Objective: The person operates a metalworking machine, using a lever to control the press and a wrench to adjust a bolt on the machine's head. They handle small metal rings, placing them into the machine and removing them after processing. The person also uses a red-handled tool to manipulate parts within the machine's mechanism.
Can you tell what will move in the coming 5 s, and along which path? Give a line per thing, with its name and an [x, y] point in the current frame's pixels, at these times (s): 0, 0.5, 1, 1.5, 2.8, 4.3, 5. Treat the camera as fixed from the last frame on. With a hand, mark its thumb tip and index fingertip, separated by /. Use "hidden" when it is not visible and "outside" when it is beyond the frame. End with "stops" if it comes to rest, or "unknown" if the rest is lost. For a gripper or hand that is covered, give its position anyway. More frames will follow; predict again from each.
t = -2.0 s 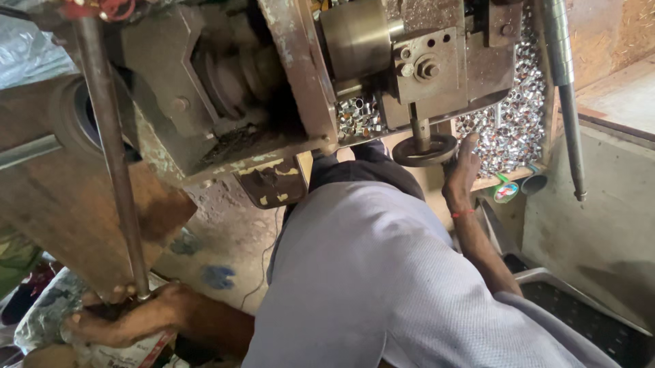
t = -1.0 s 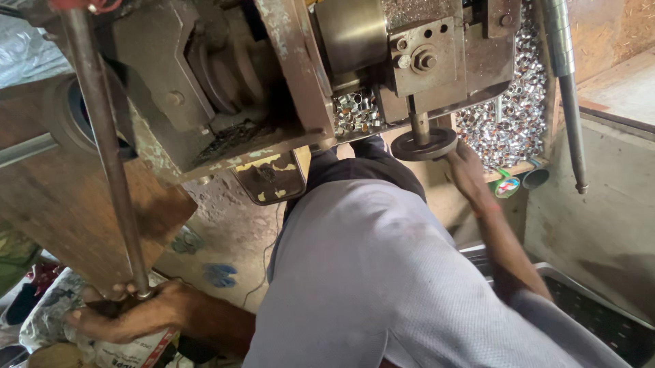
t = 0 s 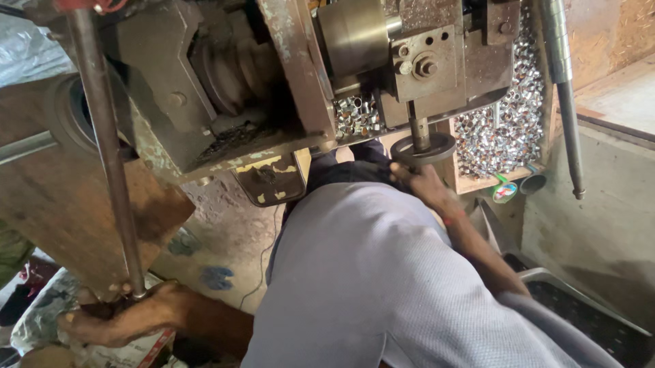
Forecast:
left hand: [75, 333]/[64, 302] [78, 332]/[58, 309] [80, 325]/[63, 309] [75, 318]/[59, 306] [79, 325]/[77, 301] [62, 324]/[77, 301] [78, 324]/[77, 300]
right hand: [404, 165]/[400, 164] [477, 132]/[456, 159] [420, 164]/[422, 159] [399, 171]/[402, 174] [477, 134]/[449, 155] [390, 163]/[396, 164] [466, 137]/[435, 141]

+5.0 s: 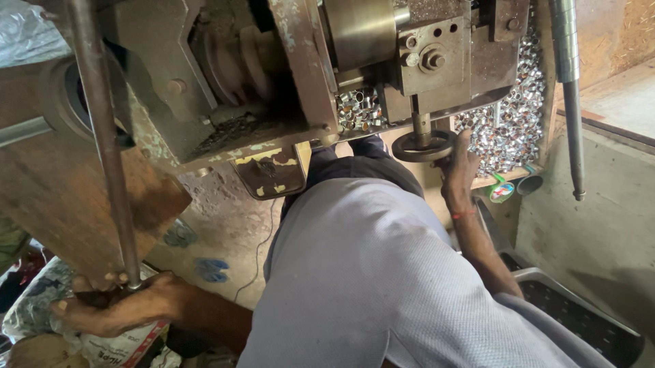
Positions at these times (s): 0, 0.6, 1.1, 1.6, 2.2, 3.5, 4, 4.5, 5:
left hand: [72, 317]/[71, 292] [68, 321]/[49, 300] [153, 282]/[69, 308] [156, 288]/[82, 305] [72, 317]/[61, 296] [61, 314]/[67, 290] [55, 318]/[65, 285] [158, 292]/[82, 309] [73, 314]/[53, 298]
right hand: [468, 135]/[437, 139] [474, 128]/[450, 154] [440, 150]/[431, 152] [418, 153]/[410, 145] [416, 153]/[412, 155] [447, 163]/[440, 172] [389, 162]/[392, 163] [415, 163]/[407, 169] [481, 131]/[460, 157]

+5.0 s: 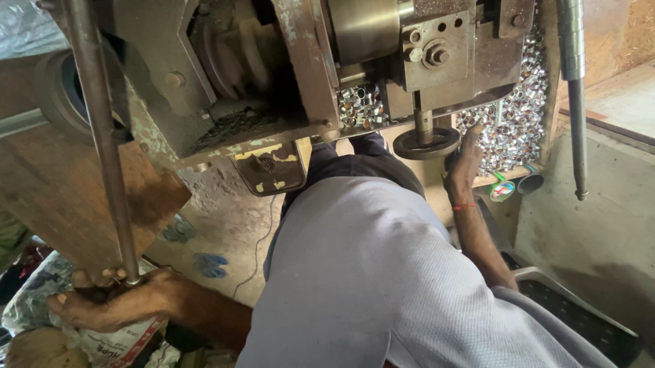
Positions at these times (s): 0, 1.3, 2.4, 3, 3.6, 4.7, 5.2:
left hand: [66, 310]/[46, 293] [63, 315]/[53, 301] [49, 314]/[71, 285] [61, 311]/[50, 289] [138, 289]/[58, 305] [59, 324]/[49, 295] [48, 309]/[56, 285]
right hand: [481, 129]/[459, 155] [397, 159]/[396, 150] [475, 130]/[449, 154] [445, 167]/[435, 174] [422, 165]/[417, 153] [473, 131]/[447, 155] [448, 150]/[443, 153]

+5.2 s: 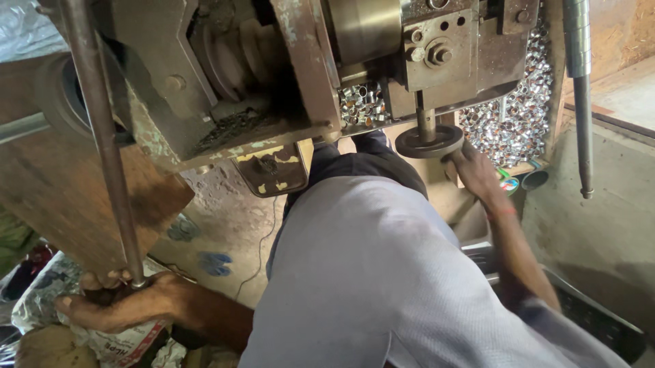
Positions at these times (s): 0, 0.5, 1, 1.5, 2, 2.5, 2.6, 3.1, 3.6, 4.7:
long steel lever: [107, 147] [118, 143] [110, 147] [115, 146] [115, 146] [108, 146] [111, 143] [110, 145] [112, 146] [146, 159]
left hand: [61, 308]/[69, 284] [82, 310]/[74, 296] [157, 284]/[73, 307] [69, 312]/[62, 291] [77, 308]/[68, 293] [66, 302]/[79, 284] [82, 308]/[70, 289] [66, 310]/[73, 292] [68, 306]/[64, 292] [75, 294]/[65, 281]
right hand: [456, 147]/[451, 151] [416, 147]/[415, 144] [406, 165]/[408, 164] [484, 129]/[448, 142] [440, 149]/[425, 166] [412, 172]/[409, 181] [407, 156]/[408, 146] [443, 162]/[433, 164] [476, 135]/[444, 140] [435, 145]/[433, 138]

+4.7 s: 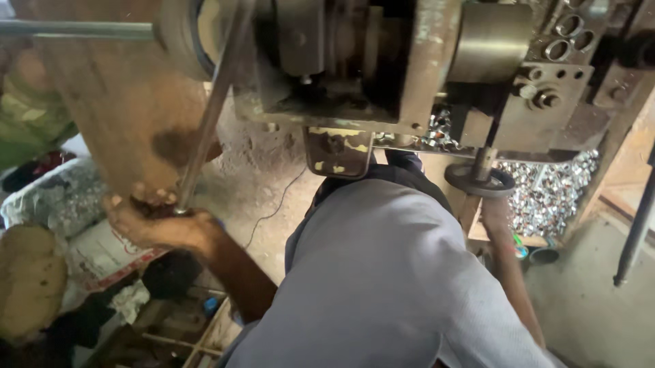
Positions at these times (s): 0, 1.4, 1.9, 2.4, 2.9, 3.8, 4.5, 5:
long steel lever: [215, 102] [193, 85] [190, 79] [179, 79] [181, 78] [177, 78] [176, 76] [169, 76]
round metal handwheel: [480, 180] [477, 175] [477, 176] [471, 177] [468, 174] [471, 175] [472, 175] [464, 173]
left hand: [115, 206]/[104, 191] [158, 208]/[112, 222] [191, 220]/[108, 207] [95, 215]/[109, 201] [110, 225]/[104, 208] [94, 217]/[111, 207] [99, 217]/[101, 203] [90, 218]/[95, 202]
right hand: [479, 180]/[477, 173] [531, 175]/[492, 169] [535, 177]/[489, 178] [466, 173]/[462, 172] [460, 182]/[457, 173] [521, 176]/[489, 182] [502, 177]/[476, 194] [465, 205]/[450, 202]

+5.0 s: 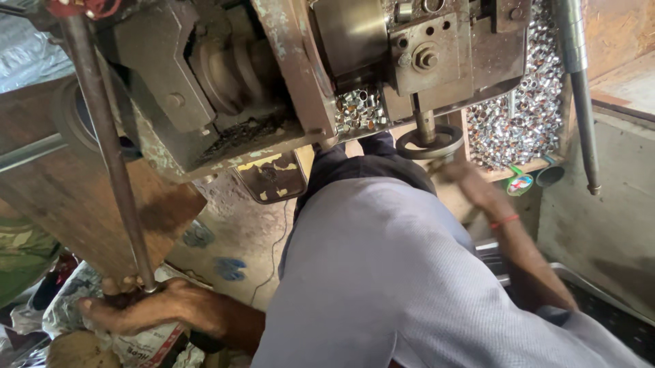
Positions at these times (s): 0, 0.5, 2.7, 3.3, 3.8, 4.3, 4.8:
long steel lever: [112, 154] [124, 149] [220, 188] [237, 196] [262, 173] [286, 209] [274, 242]
round metal handwheel: [429, 141] [429, 141] [492, 297] stops
small shiny metal ring: hidden hidden hidden [468, 194] [481, 223] [426, 216] [423, 229]
left hand: [82, 312]/[85, 294] [104, 298]/[97, 282] [253, 250]/[237, 230] [265, 243]/[241, 219] [278, 191]/[250, 168] [316, 233]/[317, 230] [412, 245]/[414, 235]
right hand: [441, 170]/[427, 172] [404, 169]/[405, 169] [549, 14]/outside [502, 189]/[474, 210] [512, 223]/[484, 237] [425, 230]/[423, 218] [423, 232]/[424, 218]

